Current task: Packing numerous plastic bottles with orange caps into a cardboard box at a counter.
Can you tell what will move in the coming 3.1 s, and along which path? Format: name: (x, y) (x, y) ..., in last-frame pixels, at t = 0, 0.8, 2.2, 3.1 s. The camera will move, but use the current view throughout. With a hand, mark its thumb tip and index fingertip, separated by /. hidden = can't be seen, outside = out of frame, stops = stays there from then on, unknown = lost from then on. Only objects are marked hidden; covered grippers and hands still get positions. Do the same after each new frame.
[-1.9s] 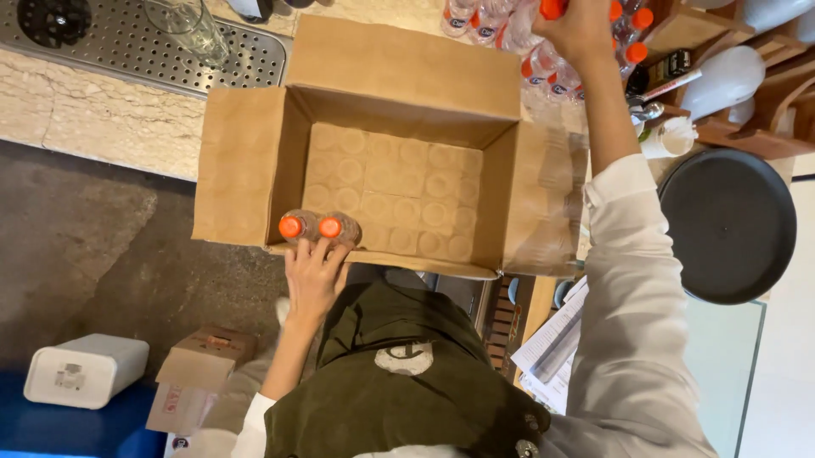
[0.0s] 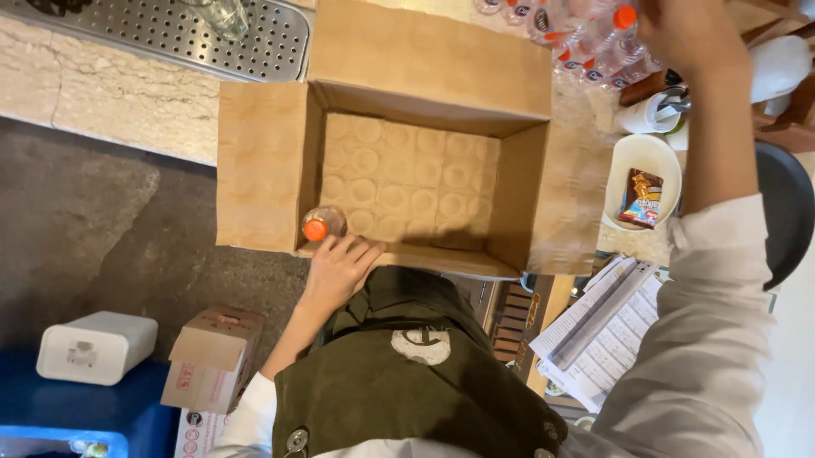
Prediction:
open brown cardboard box: (407, 176) (400, 181) (388, 161) (400, 175)
clear plastic bottle with orange cap: (322, 225) (322, 225) outside outside
left hand: (377, 253)/(381, 245) (364, 251)/(369, 246) (369, 249)/(366, 239) (357, 273)/(347, 240)
right hand: (655, 16)/(655, 6) (569, 10)/outside outside (404, 148)/(401, 98)

